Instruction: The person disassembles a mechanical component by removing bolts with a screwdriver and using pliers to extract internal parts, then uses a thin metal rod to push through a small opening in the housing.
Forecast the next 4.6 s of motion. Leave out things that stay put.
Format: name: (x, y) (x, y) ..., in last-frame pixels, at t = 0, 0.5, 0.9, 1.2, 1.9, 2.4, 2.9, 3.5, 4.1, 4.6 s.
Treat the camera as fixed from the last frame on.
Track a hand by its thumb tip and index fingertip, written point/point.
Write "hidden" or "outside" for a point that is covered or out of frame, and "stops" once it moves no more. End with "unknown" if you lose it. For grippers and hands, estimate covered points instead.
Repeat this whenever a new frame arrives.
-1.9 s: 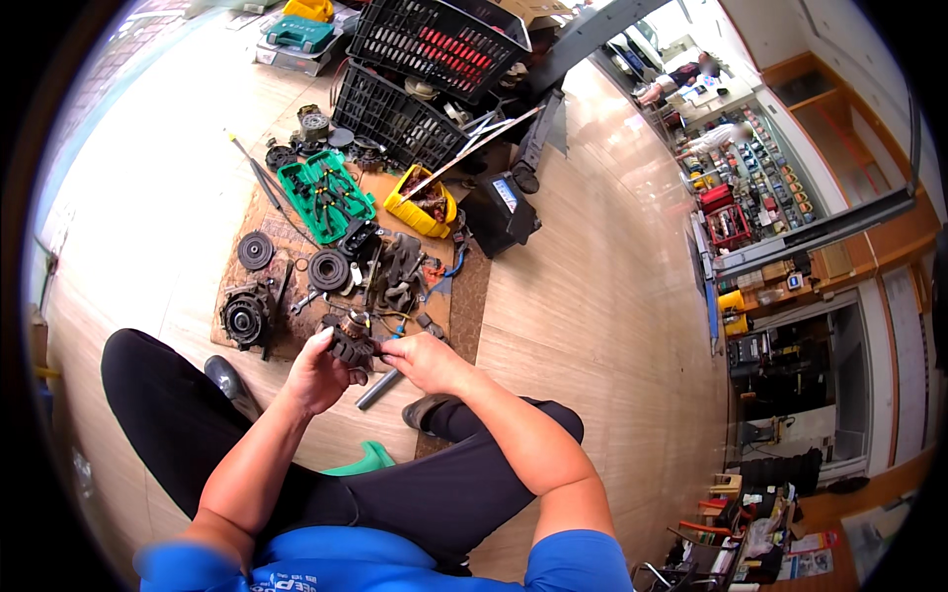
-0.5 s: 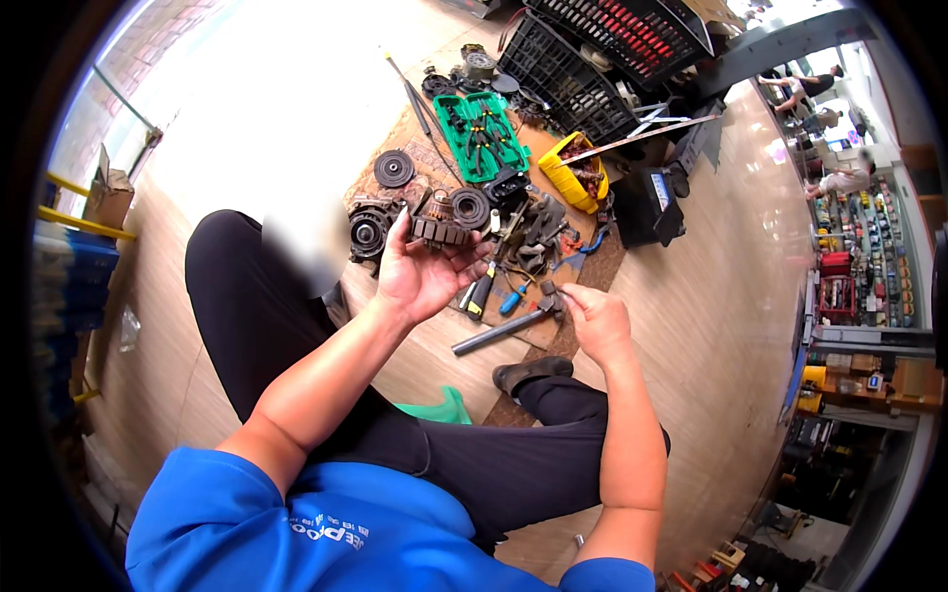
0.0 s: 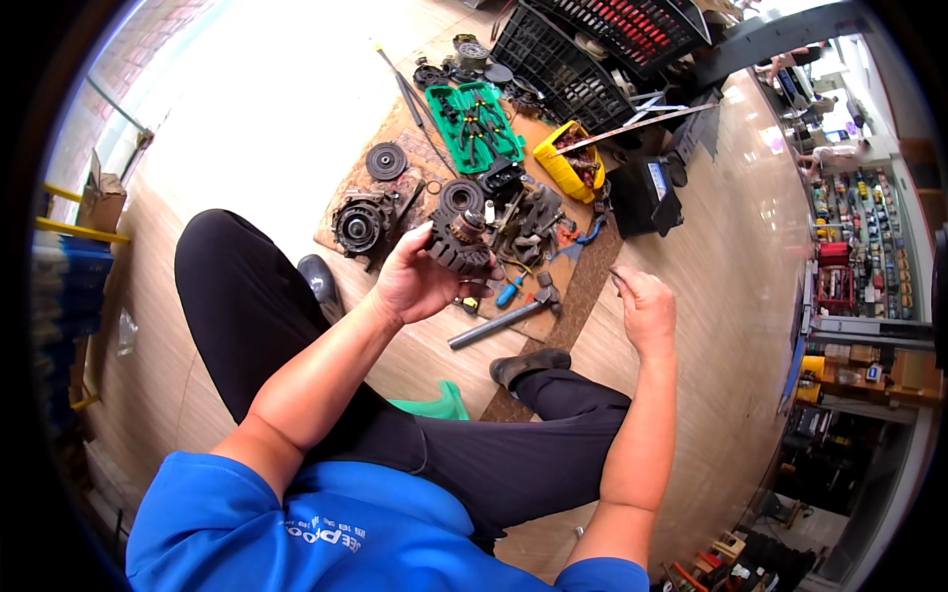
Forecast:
dark metal alternator rotor: (461, 241) (436, 223) (447, 240) (441, 228) (484, 283) (481, 274) (488, 284) (487, 284) (482, 276) (484, 275)
small thin dark metal rod: (615, 275) (645, 295) (643, 298) (594, 299) (563, 296) (527, 293) (527, 298) (525, 282) (508, 296) (511, 296)
left hand: (424, 222)/(486, 229) (393, 201)/(470, 208) (404, 211)/(475, 220) (399, 207)/(464, 210) (456, 265)/(495, 266) (484, 280)/(498, 247) (475, 277)/(504, 263) (460, 260)/(506, 277) (499, 303)/(484, 256) (503, 301)/(483, 252)
right hand: (618, 281)/(616, 272) (648, 295)/(646, 288) (643, 302)/(641, 301) (598, 311)/(597, 300) (505, 321)/(503, 269) (528, 303)/(523, 287) (531, 306)/(533, 301) (527, 291)/(527, 282) (512, 300)/(514, 300) (512, 300)/(515, 295)

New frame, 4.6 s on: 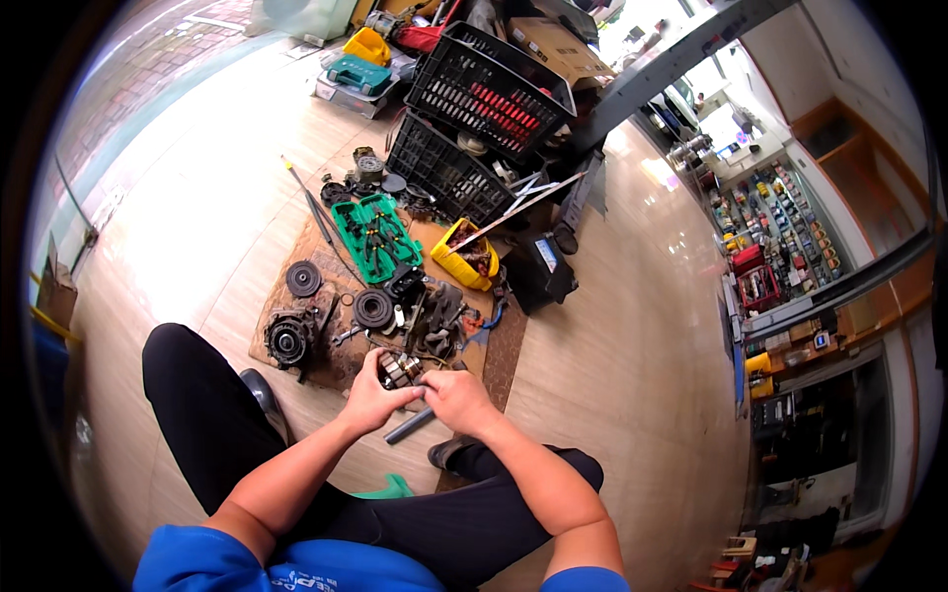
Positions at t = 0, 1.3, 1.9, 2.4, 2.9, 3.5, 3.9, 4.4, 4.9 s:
small thin dark metal rod: (422, 383) (429, 381) (428, 380) (425, 383) (428, 382) (434, 378) (440, 377) stops
left hand: (416, 388)/(393, 351) (410, 389)/(401, 360) (416, 393)/(394, 359) (415, 391)/(395, 357) (417, 387)/(389, 354) (413, 385)/(392, 351) (395, 373)/(422, 368) (388, 366)/(414, 364) (415, 387)/(408, 361)
right hand: (424, 386)/(426, 382) (431, 388)/(431, 384) (431, 387)/(431, 383) (428, 389)/(429, 384) (430, 388)/(433, 384) (435, 384)/(437, 381) stops

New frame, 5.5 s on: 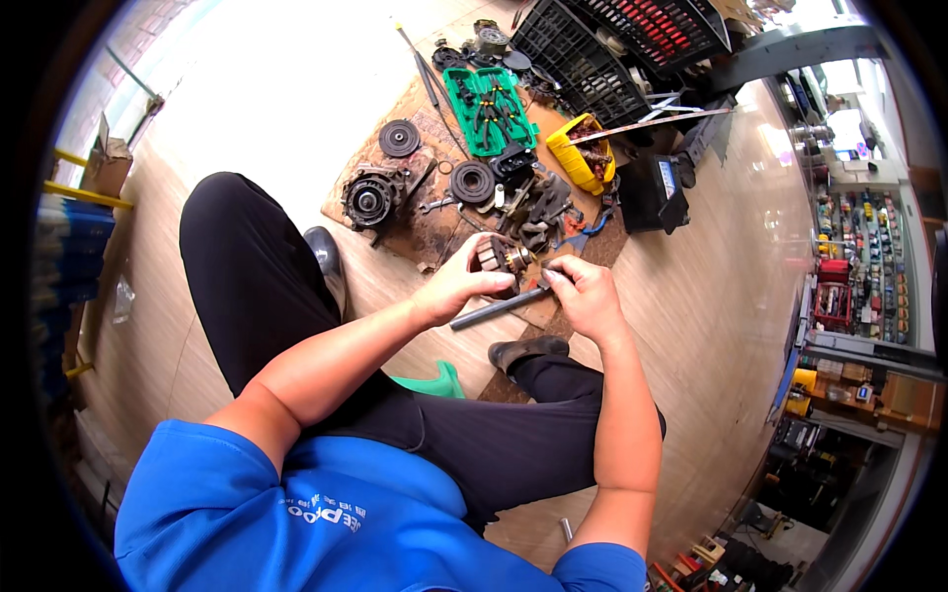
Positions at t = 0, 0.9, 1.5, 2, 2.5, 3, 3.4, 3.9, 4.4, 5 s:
dark metal alternator rotor: (501, 259) (434, 279) (455, 237) stops
small thin dark metal rod: (550, 268) (596, 278) (597, 287) (572, 262) (581, 205) (559, 203) (555, 188) (547, 196) stops
left hand: (507, 278)/(506, 240) (448, 268)/(428, 272) (426, 250)/(413, 241) (465, 212)/(476, 202) (573, 184)/(583, 184) (567, 183)/(576, 191) (555, 166)/(560, 171) (551, 128)/(557, 135) stops
right hand: (548, 275)/(548, 272) (594, 280)/(592, 277) (596, 290)/(597, 285) (572, 267)/(570, 264) (579, 219)/(578, 207) (551, 222)/(540, 215) (547, 205)/(536, 201) stops

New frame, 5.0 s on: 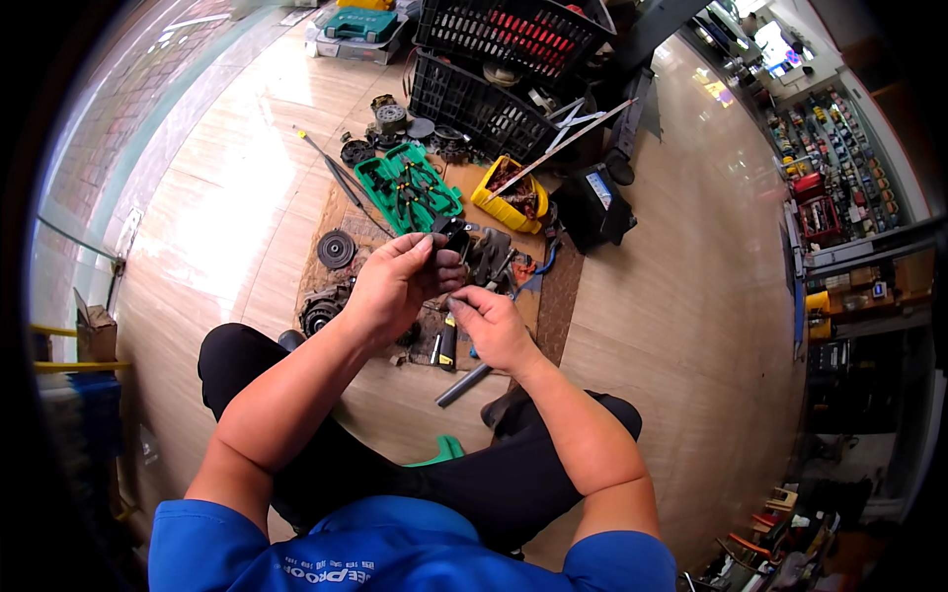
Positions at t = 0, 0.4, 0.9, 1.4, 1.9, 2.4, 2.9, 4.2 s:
small thin dark metal rod: (453, 297) (470, 291) (464, 300) (459, 302) (454, 301) (476, 298) (470, 300) (468, 279)
left hand: (427, 239)/(443, 242) (434, 241)/(451, 240) (436, 244)/(451, 241) (430, 240)/(448, 233) (430, 239)/(443, 236) (455, 271)/(461, 282) (460, 311)/(456, 312) (458, 256)/(472, 253)
right hand: (451, 305)/(443, 303) (472, 298)/(463, 300) (463, 307)/(451, 307) (458, 307)/(445, 304) (454, 308)/(444, 306) (482, 307)/(481, 301) (479, 299)/(487, 300) (467, 285)/(462, 287)

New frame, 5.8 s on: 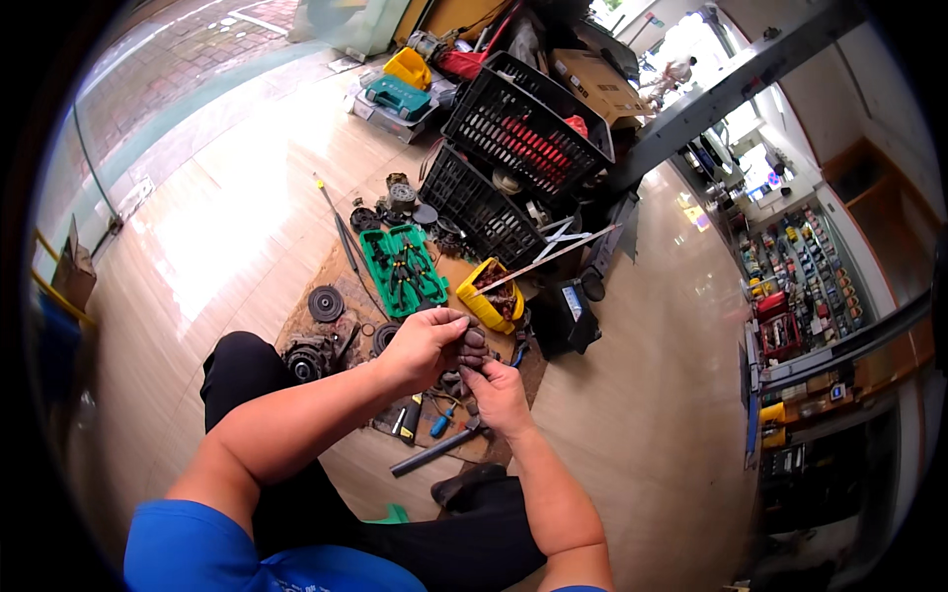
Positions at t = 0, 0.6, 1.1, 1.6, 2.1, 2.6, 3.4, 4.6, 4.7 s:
small thin dark metal rod: (464, 366) (476, 369) (470, 372) (462, 354) (455, 352) (473, 357) (466, 349) (477, 349) (479, 350)
left hand: (461, 320)/(472, 327) (459, 332)/(470, 340) (460, 385)/(460, 380) (450, 328)/(462, 321) (443, 312)/(452, 300) (457, 331)/(472, 328) (455, 330)/(465, 326) (472, 339)/(485, 334) (474, 344)/(486, 338)
right hand: (460, 372)/(452, 362) (478, 378)/(477, 371) (479, 371)/(488, 370) (465, 359)/(461, 355) (453, 358)/(450, 357) (465, 367)/(463, 362) (466, 356)/(466, 350) (462, 354)/(472, 332) (465, 354)/(469, 342)

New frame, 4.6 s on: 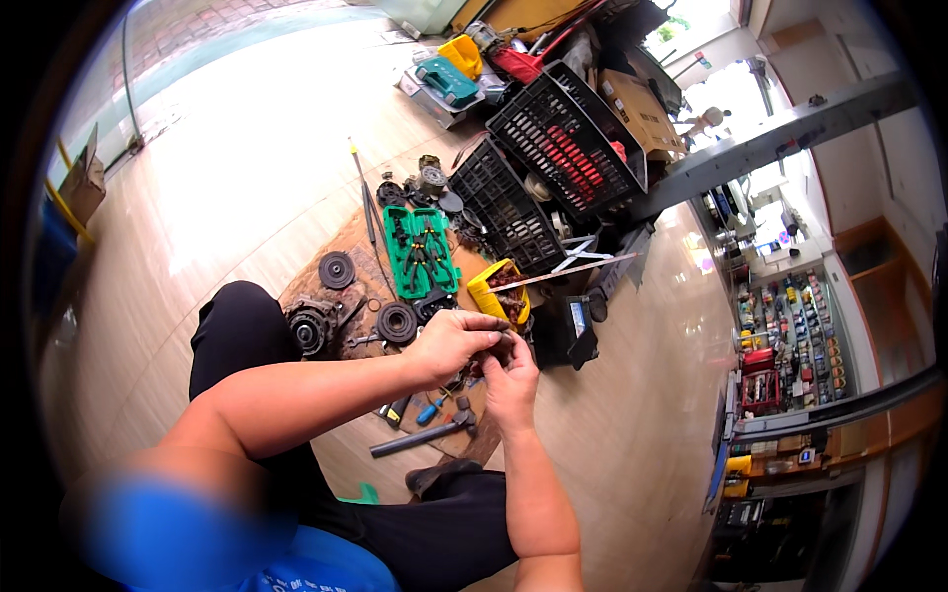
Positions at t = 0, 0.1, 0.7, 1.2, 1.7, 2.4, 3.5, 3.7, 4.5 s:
small thin dark metal rod: (499, 346) (500, 348) (499, 353) (495, 344) (488, 345) (488, 353) (495, 357) (493, 359) (475, 346)
left hand: (498, 336)/(510, 334) (499, 341)/(509, 338) (502, 337)/(514, 333) (492, 300)/(505, 293) (490, 294)/(505, 295) (477, 358)/(469, 357) (489, 329)/(493, 342) (491, 353)/(490, 364) (482, 315)/(490, 316)
right hand: (483, 348)/(495, 328) (486, 349)/(491, 338) (486, 355)/(487, 342) (491, 347)/(489, 340) (485, 349)/(478, 348) (493, 356)/(496, 352) (490, 368)/(488, 360) (495, 368)/(496, 361) (473, 355)/(473, 348)

